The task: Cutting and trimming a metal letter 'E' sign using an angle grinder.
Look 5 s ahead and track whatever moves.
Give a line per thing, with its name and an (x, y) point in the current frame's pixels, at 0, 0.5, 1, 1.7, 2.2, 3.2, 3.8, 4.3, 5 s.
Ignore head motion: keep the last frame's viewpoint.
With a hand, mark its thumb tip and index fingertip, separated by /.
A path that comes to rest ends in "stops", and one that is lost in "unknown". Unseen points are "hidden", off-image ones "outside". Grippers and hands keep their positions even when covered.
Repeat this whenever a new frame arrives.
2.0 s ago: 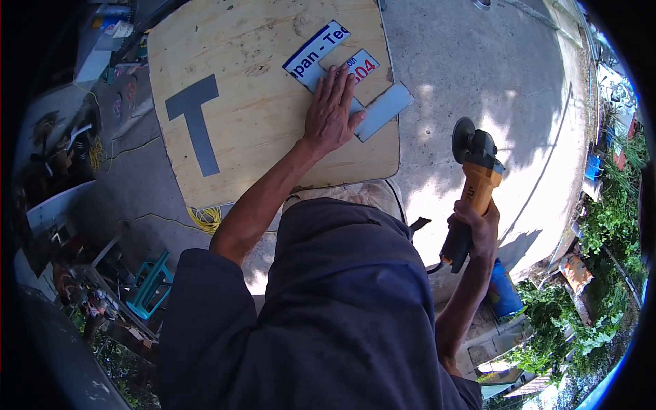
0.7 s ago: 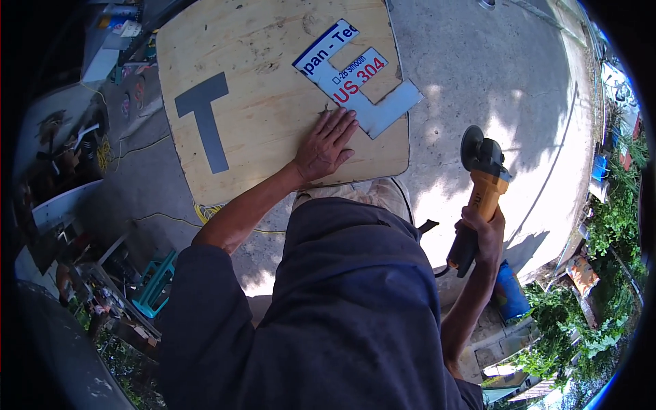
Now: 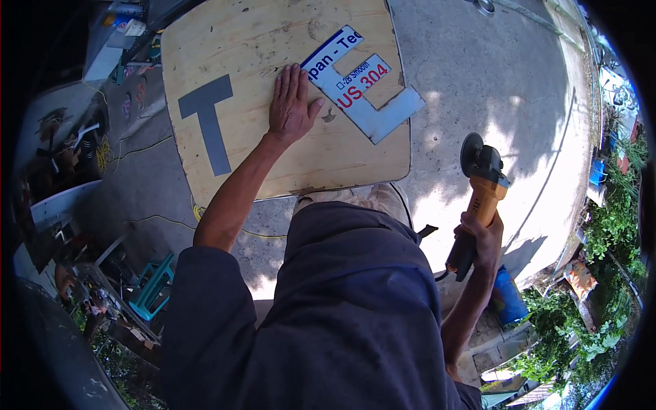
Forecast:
orange and black angle grinder: (484, 200) (542, 183) (554, 176) (555, 161) (531, 126) (469, 84) (389, 34) (361, 23) (362, 32)
metal letter E with printed film on one side: (358, 87) (358, 87) (358, 87) (358, 87) (358, 87) (360, 97) (337, 139) (288, 152) (288, 164)
left hand: (323, 100)/(303, 69) (470, 267)/(469, 244) (513, 227)/(510, 220) (516, 196)/(500, 189) (516, 180)/(494, 157) (412, 113)/(403, 89) (399, 170)/(367, 134) (271, 189)/(275, 167) (271, 224)/(274, 207)
right hand: (467, 213)/(474, 207) (534, 180)/(526, 173) (549, 174)/(539, 166) (543, 151)/(534, 138) (523, 133)/(506, 117) (464, 98)/(460, 87) (387, 35)/(383, 37) (358, 19)/(353, 23) (357, 38)/(362, 27)

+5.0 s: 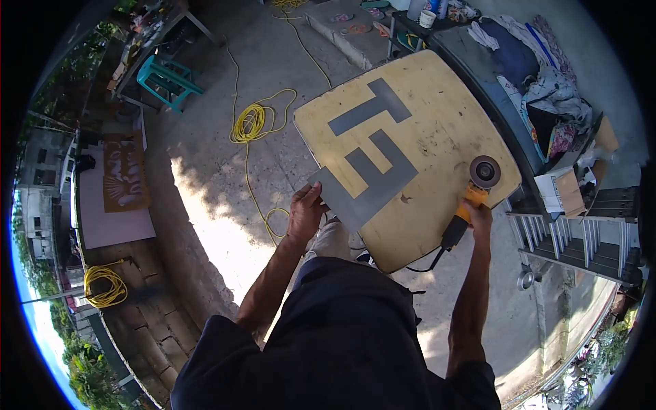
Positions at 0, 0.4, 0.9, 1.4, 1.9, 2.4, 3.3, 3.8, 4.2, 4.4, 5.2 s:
metal letter E with printed film on one side: (371, 182) (381, 181) (391, 188) (420, 210) (427, 231) (434, 253) (442, 272) (431, 263) (418, 254) (424, 248) (437, 251)
left hand: (317, 183)/(330, 181) (319, 179)/(328, 179) (326, 172)/(338, 172) (358, 180)/(369, 176) (373, 190)/(383, 184) (394, 204)/(405, 202) (401, 207)/(410, 210) (415, 215)/(420, 237) (396, 245)/(407, 233) (393, 246)/(407, 223) (403, 223)/(413, 225)
right hand: (465, 199)/(472, 199) (472, 206)/(480, 210) (541, 235)/(530, 246) (575, 379)/(555, 395) (471, 309)/(460, 315) (469, 301)/(459, 300) (466, 301)/(465, 292) (420, 299)/(433, 280) (415, 296)/(436, 281) (450, 275)/(455, 269) (457, 264)/(457, 257)

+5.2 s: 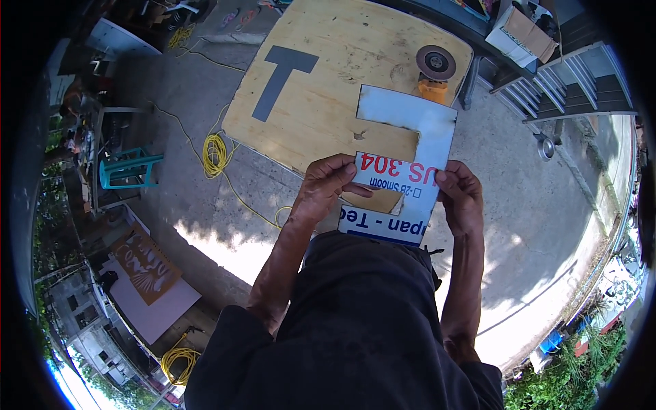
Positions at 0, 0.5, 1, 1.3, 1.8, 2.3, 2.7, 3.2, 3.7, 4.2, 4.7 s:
metal letter E with printed film on one side: (400, 172) (376, 155) (351, 114) (347, 94) (338, 97) (311, 77) (322, 47) outside outside hidden hidden
left hand: (350, 165)/(364, 160) (330, 149)/(342, 143) (310, 116)/(323, 113) (324, 101)/(319, 96) (328, 124)/(317, 85) (329, 83)/(333, 90) (314, 54)/(318, 53) outside (328, 3)/(328, 4) (296, 105)/(273, 85) (292, 105)/(276, 91)
right hand: (440, 172)/(437, 165) (426, 150)/(418, 154) (387, 153)/(387, 153) (376, 140)/(378, 140) (357, 134)/(361, 133) (330, 122)/(327, 115) (357, 160)/(363, 154) (366, 297)/(363, 295) (381, 274)/(381, 276) (385, 262)/(387, 259) (394, 267)/(395, 267)

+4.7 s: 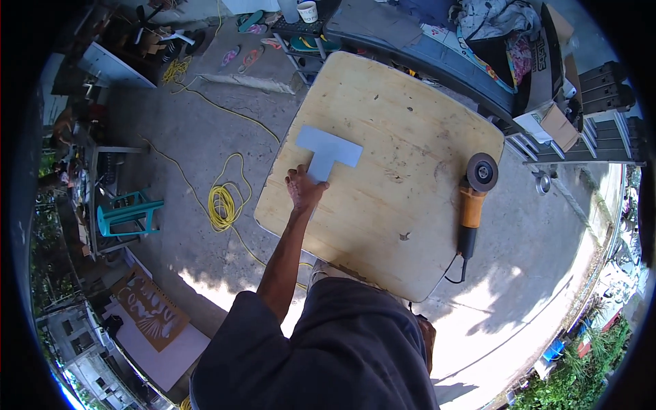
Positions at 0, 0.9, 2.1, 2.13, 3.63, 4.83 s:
orange and black angle grinder: (472, 207) (472, 207) (463, 198) (463, 198) (494, 280) (495, 346)
metal letter T with red 304 print on one side: (324, 157) (402, 251) (391, 244) stops
left hand: (327, 185)/(309, 168) (391, 255)/(398, 252) (474, 307)/(475, 292) (468, 300)/(465, 284) (454, 307)/(452, 305) (375, 257)/(402, 238)
right hand: (419, 328)/(419, 325) (437, 313)/(432, 311) (433, 207)/(435, 196) (446, 210)/(447, 202) (485, 279)/(476, 269) (490, 351)/(485, 336)

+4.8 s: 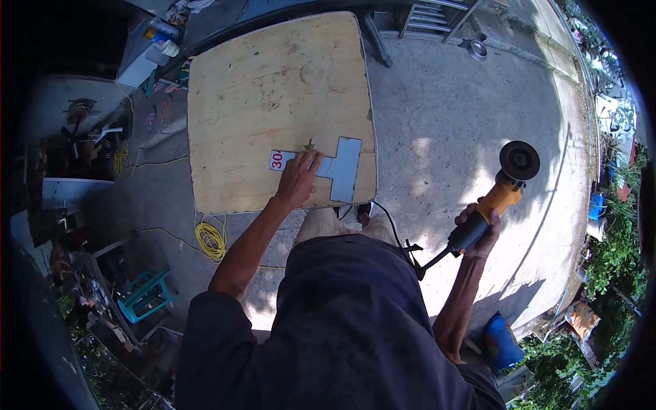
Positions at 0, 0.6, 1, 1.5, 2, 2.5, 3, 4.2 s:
orange and black angle grinder: (496, 200) (478, 233) (466, 224) (431, 172) (430, 165) (426, 177) (419, 211) (423, 167)
metal letter T with red 304 print on one side: (322, 166) (340, 161) (357, 147) (351, 151) (356, 153) (356, 154) (355, 154) hidden
left hand: (314, 189)/(321, 155) (334, 176)/(340, 152) (353, 163)/(358, 135) (368, 156)/(372, 128) (372, 162)/(375, 130) unknown
right hand: (495, 211)/(480, 198) (466, 242)/(467, 225) (453, 229)/(454, 224) (418, 188)/(432, 179) (414, 179)/(431, 171) (411, 192)/(428, 184) (406, 223)/(421, 218) (412, 179)/(420, 174)

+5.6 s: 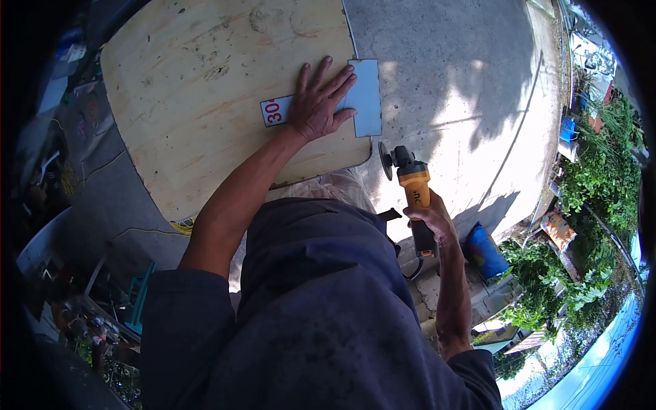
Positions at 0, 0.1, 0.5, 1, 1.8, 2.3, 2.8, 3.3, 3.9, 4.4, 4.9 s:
orange and black angle grinder: (416, 193) (420, 190) (424, 124) (419, 120) (414, 163) (412, 184) (425, 169) (423, 116) (421, 163) (419, 190) (425, 120)
right hand: (406, 210)/(411, 196) (406, 207)/(413, 193) (407, 143)/(422, 133) (404, 138)/(422, 127) (399, 178)/(415, 168) (398, 197)/(414, 189) (409, 184)/(418, 174) (412, 131)/(416, 124) (412, 180)/(415, 170) (410, 206)/(415, 194) (413, 136)/(418, 128)

